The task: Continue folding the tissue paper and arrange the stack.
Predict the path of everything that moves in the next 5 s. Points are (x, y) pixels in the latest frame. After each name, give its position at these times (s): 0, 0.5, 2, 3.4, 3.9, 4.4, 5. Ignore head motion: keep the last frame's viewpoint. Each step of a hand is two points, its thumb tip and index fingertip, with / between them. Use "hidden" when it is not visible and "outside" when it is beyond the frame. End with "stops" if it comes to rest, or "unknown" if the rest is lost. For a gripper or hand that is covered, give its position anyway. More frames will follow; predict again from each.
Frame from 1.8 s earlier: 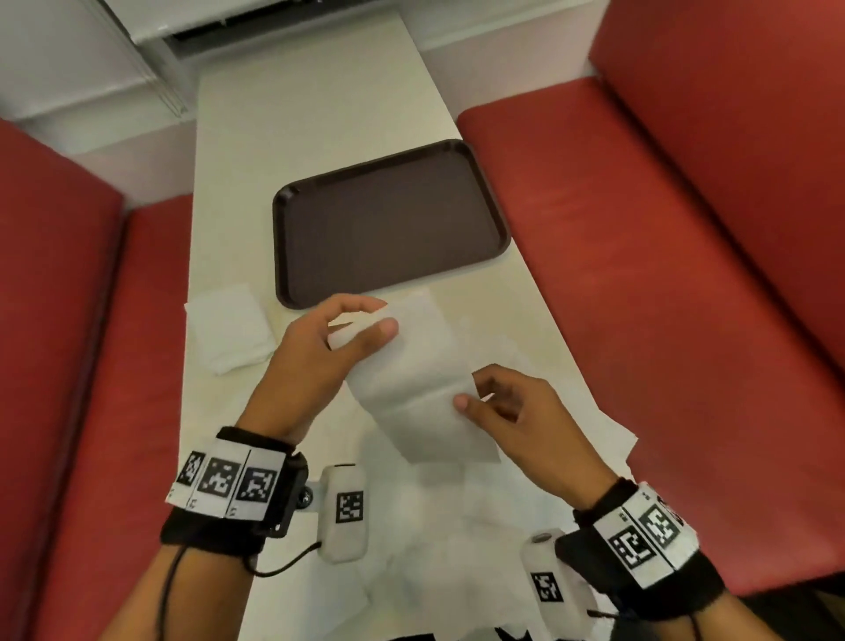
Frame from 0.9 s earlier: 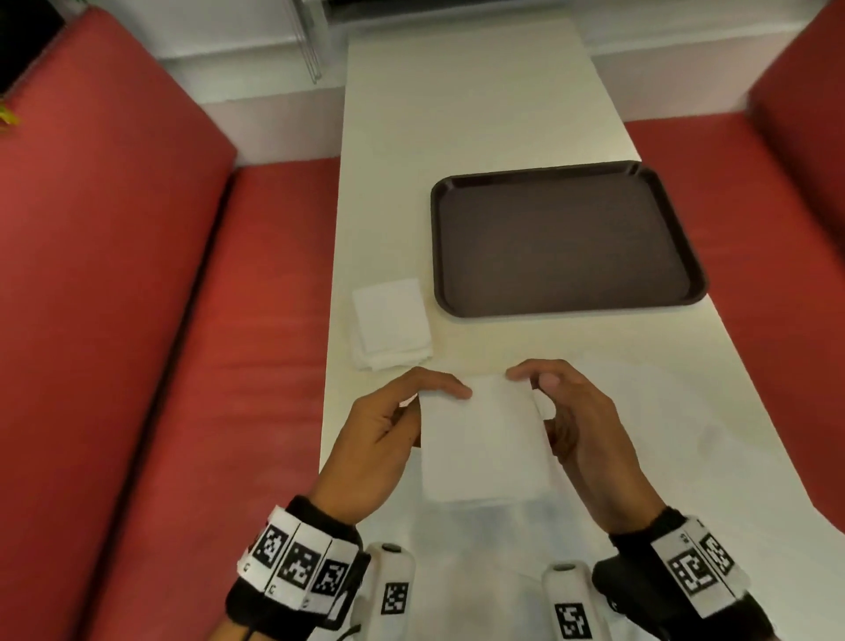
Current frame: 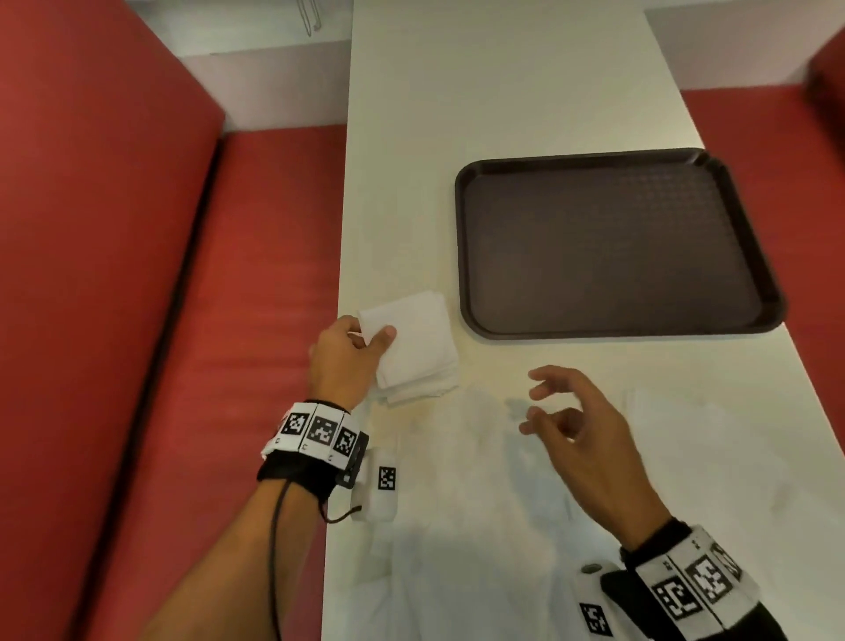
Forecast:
white tissue paper: (411, 340) (399, 340) (413, 349) (424, 357) stops
left hand: (389, 324)/(371, 339) (388, 322)/(367, 321) (389, 301)/(388, 314) (377, 344)/(382, 294) (363, 369)/(358, 332) (420, 370)/(416, 330) (424, 363)/(420, 332)
right hand: (527, 408)/(526, 377) (421, 335)/(435, 289) (417, 391)/(451, 356) (429, 425)/(413, 290) (420, 415)/(376, 304) (440, 380)/(440, 332) (449, 383)/(449, 342)

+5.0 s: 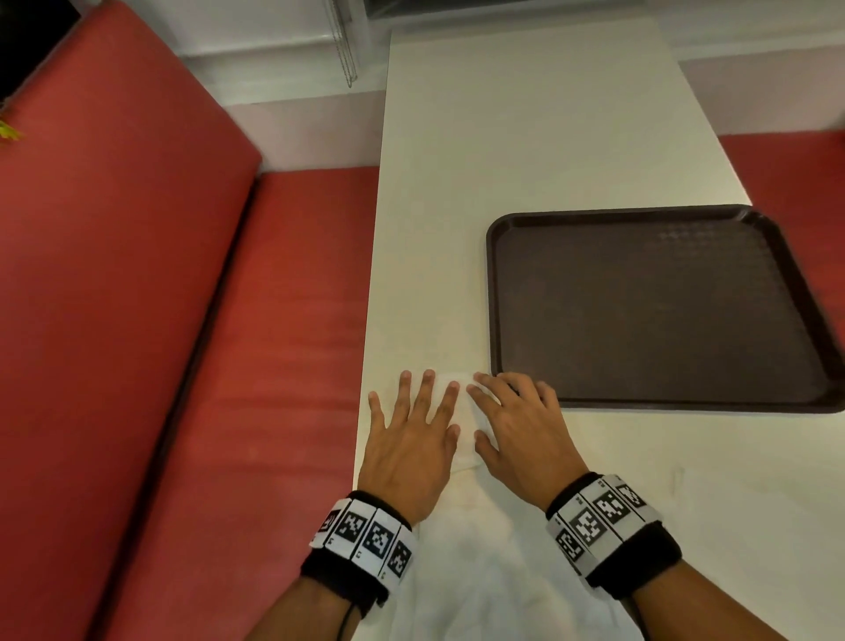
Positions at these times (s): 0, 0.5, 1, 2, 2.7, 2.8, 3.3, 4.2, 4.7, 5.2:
white tissue paper: hidden hidden outside outside outside outside outside (445, 414) (440, 409) (440, 409)
left hand: (452, 426)/(448, 390) (597, 563)/(613, 538) outside outside outside outside (529, 613)/outside (406, 399)/(385, 394) outside outside
right hand: (478, 449)/(478, 403) (822, 567)/(790, 511) outside outside outside outside (759, 636)/outside (745, 591)/(769, 555) outside outside

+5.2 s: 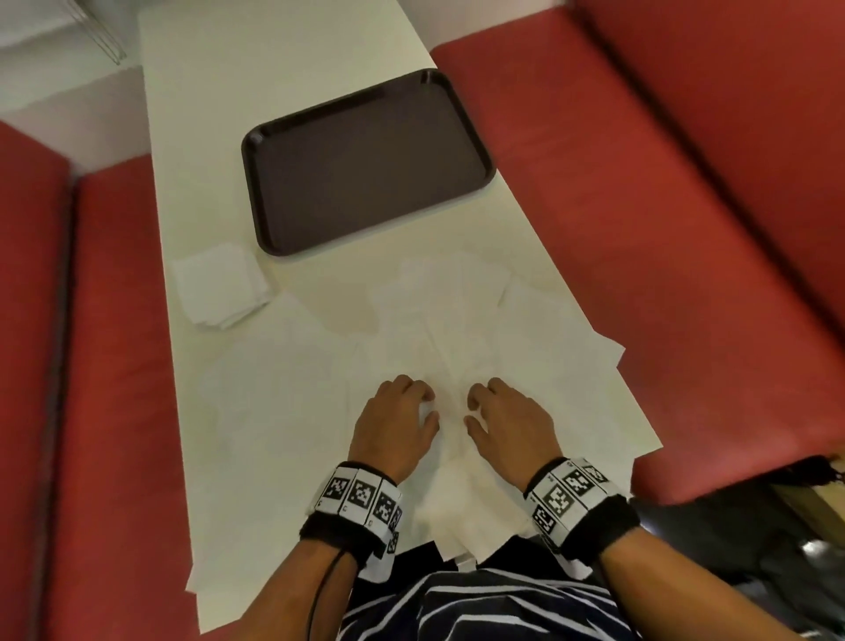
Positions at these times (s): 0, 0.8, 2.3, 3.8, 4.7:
white tissue paper: (452, 430) (442, 368) (282, 360) (224, 317) (227, 283)
left hand: (437, 409)/(432, 394) (379, 344)/(413, 360) (226, 354)/(213, 335) (178, 311)/(200, 297) (195, 269)/(156, 276)
right hand: (463, 412)/(470, 402) (463, 357)/(460, 334) (341, 305)/(295, 307) (226, 290)/(225, 280) (370, 312)/(366, 315)

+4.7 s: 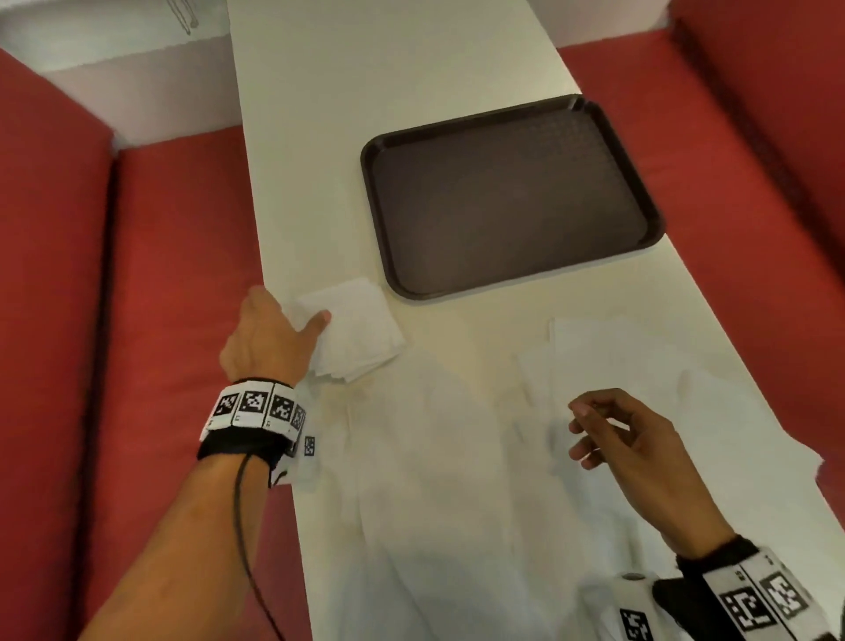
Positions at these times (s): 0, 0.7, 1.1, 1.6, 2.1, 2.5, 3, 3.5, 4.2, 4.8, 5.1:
white tissue paper: hidden hidden hidden (758, 473) (812, 463) outside (669, 534) (433, 407) (344, 323) stops
white tissue paper: hidden hidden hidden hidden hidden hidden hidden hidden hidden (764, 466) (820, 459)
left hand: (326, 311)/(275, 313) (596, 545)/(589, 515) (587, 545)/(582, 514) (586, 545)/(583, 513) (696, 520)/(669, 500) outside/(839, 483) (562, 504)/(653, 533) (397, 406)/(380, 431) (325, 321)/(278, 327) (585, 449)/(570, 447) (667, 492)/(656, 483)
right hand: (580, 408)/(571, 410) (650, 577)/(629, 531) (699, 552)/(686, 528) (746, 501)/(774, 448) outside outside (725, 443)/(716, 468) (497, 393)/(501, 358) (694, 412)/(692, 389) (776, 455)/(783, 425) (843, 441)/(840, 440)

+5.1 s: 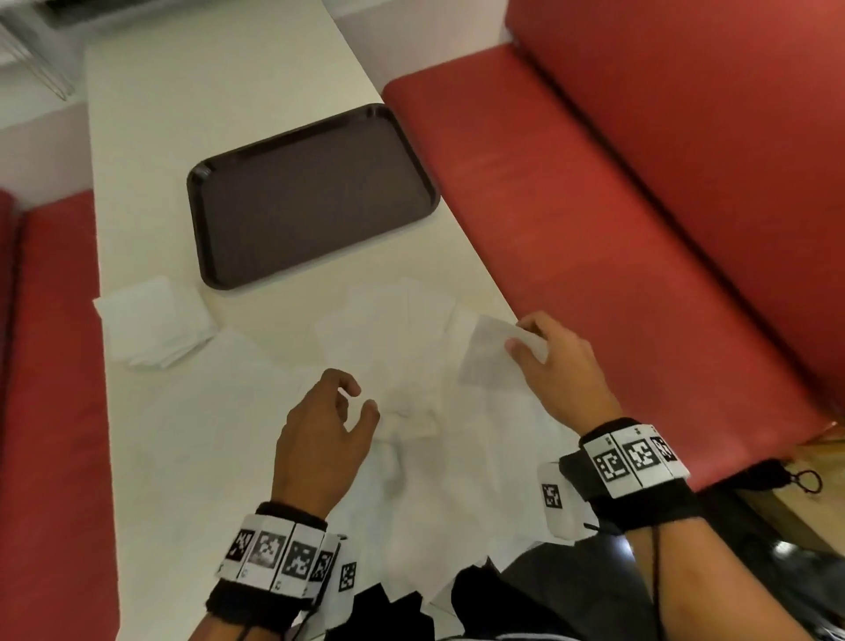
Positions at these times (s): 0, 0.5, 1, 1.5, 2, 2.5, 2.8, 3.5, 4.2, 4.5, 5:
white tissue paper: (502, 357) (424, 355) (334, 396) (215, 349) (165, 313) (157, 315) stops
white tissue paper: hidden hidden hidden hidden hidden hidden (425, 453) (439, 457) (292, 362) (216, 309) (113, 329)
left hand: (373, 401)/(358, 394) (412, 353)/(414, 349) (250, 340)/(336, 344) (172, 351)/(142, 381) (126, 314)/(116, 322) (240, 347)/(227, 345) (395, 427)/(394, 418) (411, 445)/(404, 434) (235, 311)/(236, 296) (153, 322)/(157, 291) (38, 323)/(6, 284)
right hand: (513, 339)/(514, 339) (460, 307)/(460, 300) (301, 432)/(323, 411) (222, 328)/(233, 323) (322, 342)/(323, 340) (445, 411)/(456, 388) (438, 445)/(452, 407) (450, 420)/(452, 416) (316, 353)/(323, 346) (225, 289)/(247, 230) (139, 314)/(143, 295)

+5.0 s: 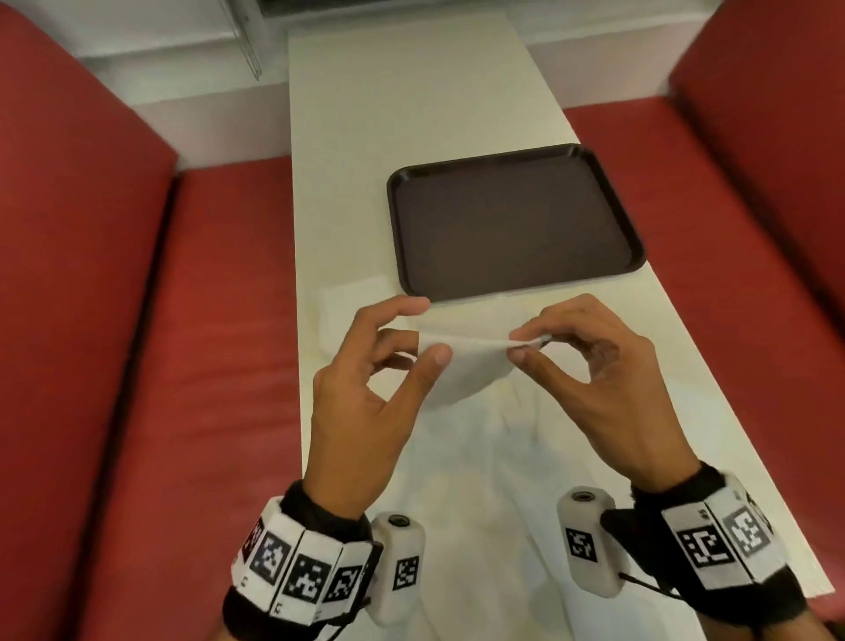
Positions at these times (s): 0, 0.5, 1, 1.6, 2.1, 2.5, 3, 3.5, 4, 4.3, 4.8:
white tissue paper: (473, 359) (438, 356) (364, 310) (364, 314) (364, 314) (364, 314) (364, 314) (364, 314) hidden hidden hidden
white tissue paper: hidden hidden hidden (584, 481) (673, 491) (766, 463) (742, 473) (573, 418) (370, 292) (368, 310) (368, 310)
left hand: (445, 349)/(419, 303) (397, 348)/(391, 342) (339, 306)/(324, 304) (542, 440)/(536, 429) (604, 469)/(580, 431) (748, 489)/(725, 427) (687, 462)/(729, 439) (530, 411)/(543, 428) (340, 291)/(342, 307) (343, 311)/(313, 310) (549, 444)/(546, 436)
right hand: (516, 355)/(515, 334) (473, 322)/(470, 302) (570, 377)/(569, 357) (608, 474)/(601, 457) (677, 456)/(684, 456) (820, 444)/(827, 428) (812, 439)/(805, 383) (610, 373)/(590, 377) (567, 360)/(563, 361) (627, 389)/(630, 388) (617, 490)/(616, 464)

